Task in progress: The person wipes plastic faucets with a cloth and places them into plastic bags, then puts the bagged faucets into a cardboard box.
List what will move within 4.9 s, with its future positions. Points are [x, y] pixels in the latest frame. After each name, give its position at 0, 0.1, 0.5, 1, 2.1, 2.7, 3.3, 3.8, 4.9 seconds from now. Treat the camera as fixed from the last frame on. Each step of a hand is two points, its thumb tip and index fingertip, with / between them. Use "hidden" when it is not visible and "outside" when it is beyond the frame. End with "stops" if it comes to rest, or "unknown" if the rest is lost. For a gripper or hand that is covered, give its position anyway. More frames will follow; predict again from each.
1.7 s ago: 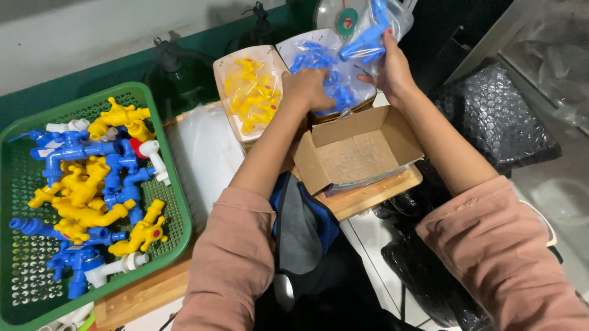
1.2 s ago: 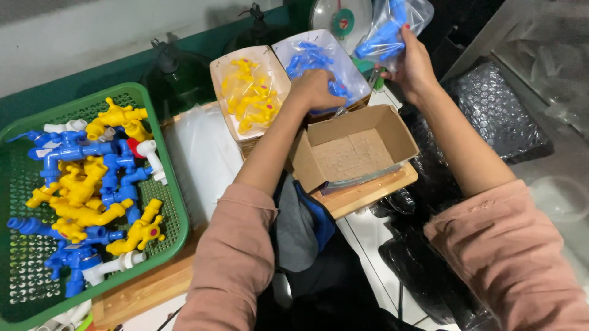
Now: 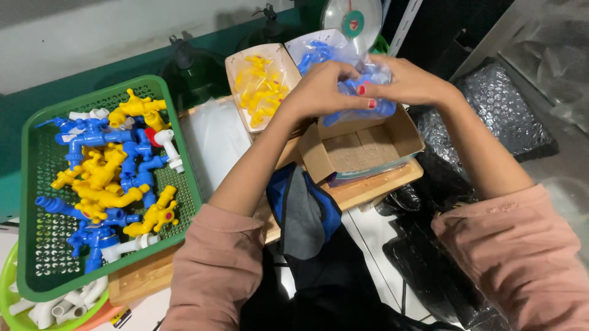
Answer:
bunch of bagged blue faucets: [361, 94] [364, 95] [389, 102] [420, 68] [407, 36] [413, 38] [405, 49] [350, 76] [340, 87]
left hand: [373, 105]/[362, 84] [376, 107]/[362, 93] [410, 90]/[398, 65] [391, 4]/[391, 1] [330, 85]/[337, 69] [336, 100]/[346, 89] [327, 82]/[342, 68] [336, 76]/[333, 68] [337, 75]/[354, 63]
right hand: [359, 91]/[354, 76] [371, 98]/[354, 83] [422, 100]/[394, 94] [443, 65]/[402, 52] [424, 35]/[413, 21] [431, 35]/[419, 20] [415, 63]/[408, 28] [364, 91]/[349, 56] [357, 102]/[351, 67]

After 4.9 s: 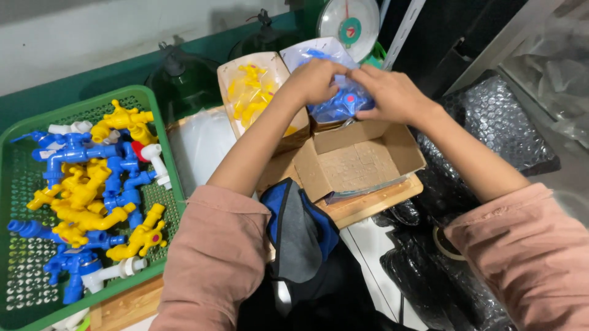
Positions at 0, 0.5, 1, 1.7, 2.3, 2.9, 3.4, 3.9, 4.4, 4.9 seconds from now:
left hand: [336, 87]/[353, 75] [319, 98]/[342, 72] [336, 97]/[343, 89] [302, 57]/[310, 33] [301, 52]/[306, 48] [304, 49]/[305, 61] [325, 58]/[319, 38] [333, 55]/[316, 39] [317, 58]/[310, 36] [321, 58]/[311, 41]
right hand: [356, 116]/[350, 79] [360, 113]/[348, 88] [352, 118]/[345, 100] [349, 112]/[341, 101] [357, 115]/[333, 79] [358, 105]/[338, 83] [347, 110]/[335, 87] [342, 95]/[339, 96] [333, 118]/[342, 49] [329, 114]/[344, 51]

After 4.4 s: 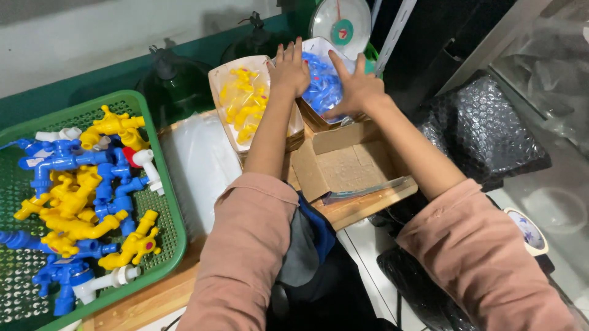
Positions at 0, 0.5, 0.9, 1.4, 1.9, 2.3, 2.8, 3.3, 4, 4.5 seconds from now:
left hand: [306, 60]/[299, 38] [310, 59]/[300, 43] [317, 60]/[301, 43] [315, 61]/[300, 45] [317, 63]/[302, 45] [319, 64]/[304, 48] [325, 67]/[305, 43] [235, 53]/[207, 49] [221, 41]/[189, 41] [227, 164]/[232, 142]
right hand: [323, 120]/[330, 51] [319, 116]/[333, 53] [331, 126]/[335, 48] [332, 124]/[330, 56] [329, 100]/[330, 64] [325, 111]/[330, 55] [375, 90]/[367, 96] [367, 99]/[366, 96] [363, 88]/[374, 65] [214, 136]/[183, 139]

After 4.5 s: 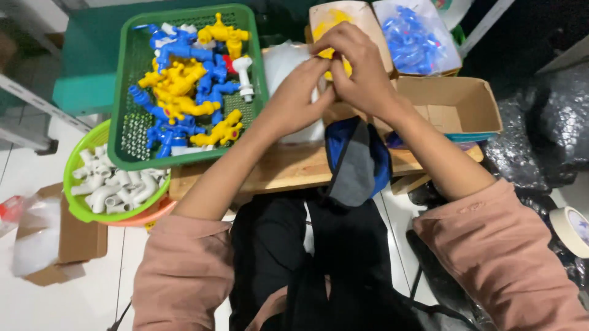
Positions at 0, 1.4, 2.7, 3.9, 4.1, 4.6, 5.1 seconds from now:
yellow plastic faucet: [221, 131] [216, 133] [256, 121] [310, 139] [308, 141] [300, 142] [311, 150]
grey and blue cloth: [356, 162] [356, 162] [356, 162] [356, 162] [356, 162] [356, 162] [350, 179]
left hand: [336, 86]/[343, 71] [197, 136]/[197, 128] [254, 137]/[246, 123] [312, 149]/[307, 140] [310, 148]/[304, 136] [296, 150]/[301, 137] [312, 156]/[308, 147]
right hand: [337, 58]/[315, 53] [230, 122]/[215, 127] [270, 86]/[254, 104] [328, 121]/[321, 147] [323, 122]/[318, 149] [299, 146]/[310, 139] [342, 193]/[367, 177]

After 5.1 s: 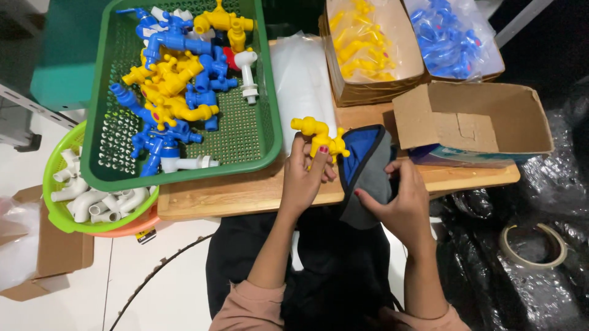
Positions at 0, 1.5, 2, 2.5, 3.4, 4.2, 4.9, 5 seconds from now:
yellow plastic faucet: [322, 139] [330, 142] [329, 142] [336, 143] [342, 146] stops
grey and blue cloth: [368, 175] [354, 178] [357, 177] [372, 169] [367, 178] stops
left hand: [325, 147]/[319, 136] [325, 148]/[328, 142] [323, 147]/[326, 141] [336, 153]/[334, 141] [351, 151]/[343, 136] [342, 145]/[342, 139] [339, 145]/[318, 113] [341, 143]/[319, 112]
right hand: [358, 191]/[389, 173] [349, 147]/[345, 141] [348, 149]/[344, 143] [370, 136]/[358, 143] [353, 145]/[354, 145] [345, 148]/[349, 148] stops

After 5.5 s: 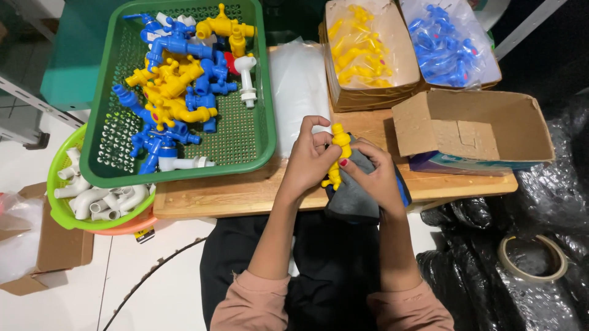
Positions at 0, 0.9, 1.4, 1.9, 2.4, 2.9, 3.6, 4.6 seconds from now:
yellow plastic faucet: [338, 156] [342, 148] [336, 161] [324, 158] [315, 148] [315, 147] [320, 151] [322, 151]
grey and blue cloth: [360, 187] [362, 182] [370, 182] [364, 172] [354, 180] stops
left hand: [336, 151]/[330, 126] [322, 153]/[306, 125] [333, 166]/[318, 159] [316, 155]/[319, 131] [320, 167]/[300, 126] [322, 160]/[302, 128] [314, 157]/[314, 134] [324, 161]/[315, 149]
right hand: [338, 157]/[342, 157] [358, 142]/[352, 148] [383, 137]/[358, 144] [381, 143]/[359, 126] [349, 151]/[344, 145] [347, 145]/[338, 149] [360, 142]/[346, 144] [363, 143]/[354, 157]

